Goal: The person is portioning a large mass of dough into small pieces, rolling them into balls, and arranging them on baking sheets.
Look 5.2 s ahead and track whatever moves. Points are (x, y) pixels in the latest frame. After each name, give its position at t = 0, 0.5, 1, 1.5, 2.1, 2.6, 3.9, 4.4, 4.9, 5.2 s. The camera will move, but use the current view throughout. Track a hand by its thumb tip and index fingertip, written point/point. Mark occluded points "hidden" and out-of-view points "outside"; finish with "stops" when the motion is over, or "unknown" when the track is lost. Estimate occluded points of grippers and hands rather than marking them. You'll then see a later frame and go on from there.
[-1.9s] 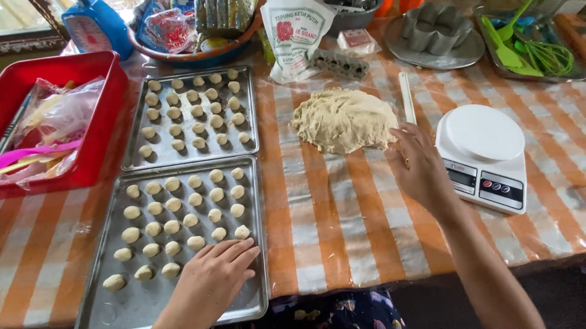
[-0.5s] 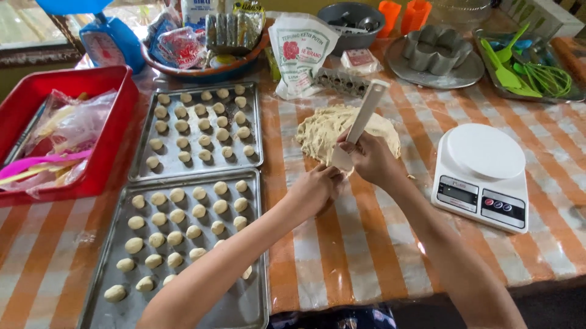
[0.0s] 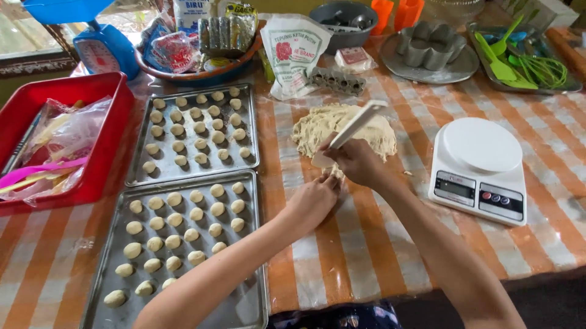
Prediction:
white spatula: (348, 133) (349, 129) (395, 109) (409, 125) (400, 142) (400, 142) (400, 139) (400, 141) (356, 120) (337, 126)
small dough piece: (335, 171) (337, 175) hidden hidden hidden (313, 160) hidden (280, 186) stops
left hand: (326, 192)/(331, 190) (324, 201)/(333, 197) (323, 173)/(328, 160) (318, 182)/(317, 183) (329, 159)/(326, 156) (323, 164)/(318, 158) (279, 183)/(282, 167) (318, 167)/(317, 166) (333, 181)/(332, 182) (327, 190)/(332, 179)
right hand: (325, 152)/(321, 149) (327, 151)/(322, 147) (370, 127)/(371, 129) (404, 143)/(414, 128) (325, 167)/(322, 161) (332, 166)/(333, 160) (392, 140)/(399, 133) (394, 146)/(402, 136) (338, 137)/(338, 134) (337, 147)/(335, 139)

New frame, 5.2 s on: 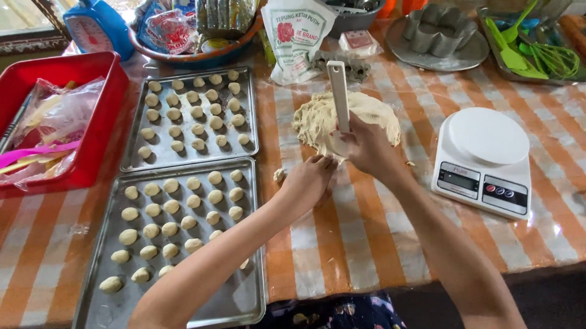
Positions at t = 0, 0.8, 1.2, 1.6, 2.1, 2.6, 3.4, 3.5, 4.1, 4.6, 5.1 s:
white spatula: (342, 111) (399, 87) (409, 121) (411, 129) (411, 129) (411, 129) (411, 129) (411, 129) (411, 129) (406, 127) (441, 82)
small dough piece: (337, 159) (338, 157) (336, 152) (334, 148) (331, 142) (491, 121) (488, 129) (485, 129) (391, 150) (299, 171) (299, 171)
left hand: (328, 178)/(334, 167) (333, 158)/(327, 149) (324, 156)/(325, 147) (321, 147)/(323, 141) (314, 160)/(319, 155) (284, 140)/(291, 141) (278, 139)/(286, 146) (279, 140)/(285, 147) (285, 140)/(286, 136) (316, 134)/(321, 130) (352, 156)/(348, 154)
right hand: (340, 134)/(339, 126) (372, 116)/(387, 94) (396, 143)/(414, 114) (330, 153)/(325, 134) (328, 146)/(330, 137) (509, 124)/(489, 115) (504, 129)/(495, 111) (488, 133)/(477, 121) (300, 179)/(294, 170) (402, 134)/(404, 119) (420, 93)/(427, 94)

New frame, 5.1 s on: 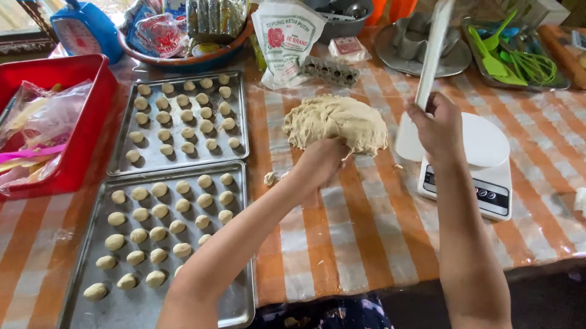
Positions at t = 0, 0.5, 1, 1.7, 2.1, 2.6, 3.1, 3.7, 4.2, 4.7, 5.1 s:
white spatula: (424, 91) (380, 101) (353, 115) (340, 110) (354, 103) (364, 109) (387, 126) stops
small dough piece: hidden hidden (340, 162) (334, 168) (335, 170) hidden hidden hidden (465, 132) (269, 198) (269, 198)
left hand: (341, 162)/(337, 160) (329, 165)/(333, 166) (323, 175)/(329, 178) (320, 183)/(321, 191) (315, 183)/(319, 187) (318, 181)/(324, 182) (325, 152)/(329, 144) (301, 135)/(294, 133) (276, 132)/(273, 142) (272, 133)/(269, 147) (266, 138)/(269, 145)
right hand: (405, 101)/(412, 102) (351, 127)/(346, 121) (349, 140)/(343, 135) (330, 148)/(330, 144) (350, 147)/(352, 145) (367, 150)/(368, 142) (363, 133)/(365, 118) (426, 113)/(421, 108) (468, 122)/(476, 126) (536, 98)/(527, 103) (442, 132)/(443, 127)

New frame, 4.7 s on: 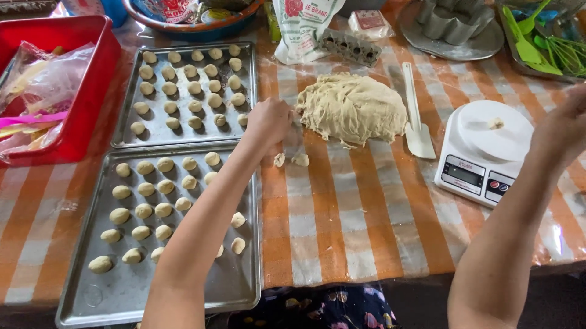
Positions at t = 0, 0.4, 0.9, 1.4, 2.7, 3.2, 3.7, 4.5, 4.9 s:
white spatula: (414, 113) (414, 113) (414, 113) (412, 111) (367, 91) (336, 91) (360, 90) (446, 82) (430, 116)
left hand: (283, 112)/(279, 127) (275, 117)/(278, 125) (287, 120)/(287, 120) (332, 138)/(338, 120) (346, 170)/(343, 156) (351, 177)/(346, 153) (347, 180)/(344, 159) (344, 149)/(349, 150) (350, 130)/(352, 131)
right hand: (574, 89)/(563, 94) (464, 121)/(466, 116) (289, 184)/(285, 185) (411, 131)/(422, 123) (362, 118)/(356, 110) (340, 121)/(340, 115) (339, 124)/(342, 120) (418, 118)/(440, 93) (402, 110)/(393, 106)

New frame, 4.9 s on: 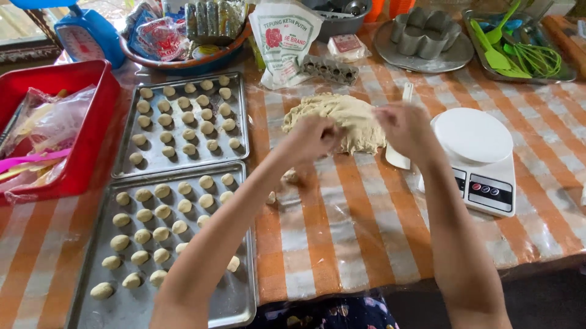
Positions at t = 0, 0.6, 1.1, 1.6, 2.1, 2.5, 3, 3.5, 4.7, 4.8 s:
white spatula: (402, 126) (396, 124) (396, 124) (396, 124) (396, 124) (396, 124) (394, 124) (405, 85) (346, 102) (322, 111)
small dough piece: hidden (438, 108) (477, 125) (477, 125) (336, 149) (296, 191) stops
left hand: (335, 143)/(336, 144) (304, 123)/(308, 129) (292, 160)/(272, 153) (287, 159)/(271, 155) (275, 147)/(272, 143) (275, 154)/(270, 144) (321, 154)/(328, 156) (331, 148)/(324, 138) (322, 193)/(313, 190) (323, 195)/(312, 193)
right hand: (379, 121)/(371, 118) (424, 112)/(432, 106) (504, 117)/(492, 113) (518, 111)/(506, 96) (343, 160)/(337, 145) (316, 164)/(312, 161) (389, 132)/(402, 118) (392, 96)/(397, 100) (330, 147)/(318, 133) (327, 149)/(313, 134)

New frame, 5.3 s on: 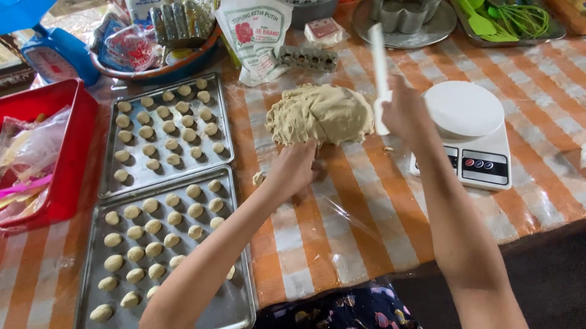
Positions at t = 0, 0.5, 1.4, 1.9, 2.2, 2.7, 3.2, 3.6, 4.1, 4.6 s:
white spatula: (381, 82) (386, 101) (386, 101) (386, 101) (386, 101) (386, 101) (386, 101) (384, 100) (380, 103) (385, 52)
small dough piece: hidden hidden hidden (470, 96) (467, 102) (362, 115) (267, 220) stops
left hand: (312, 172)/(311, 151) (309, 143)/(314, 126) (252, 152)/(255, 155) (249, 151)/(256, 155) (251, 151)/(256, 154) (260, 144)/(262, 148) (273, 152)/(266, 145) (313, 143)/(322, 136) (323, 149)/(327, 155) (336, 181)/(331, 175)
right hand: (381, 109)/(384, 86) (315, 128)/(304, 122) (485, 77)/(483, 77) (465, 100)/(469, 90) (491, 96)/(477, 91) (366, 125)/(359, 113) (277, 207)/(272, 203) (371, 114)/(372, 100) (382, 112)/(390, 99) (375, 85)/(378, 75)

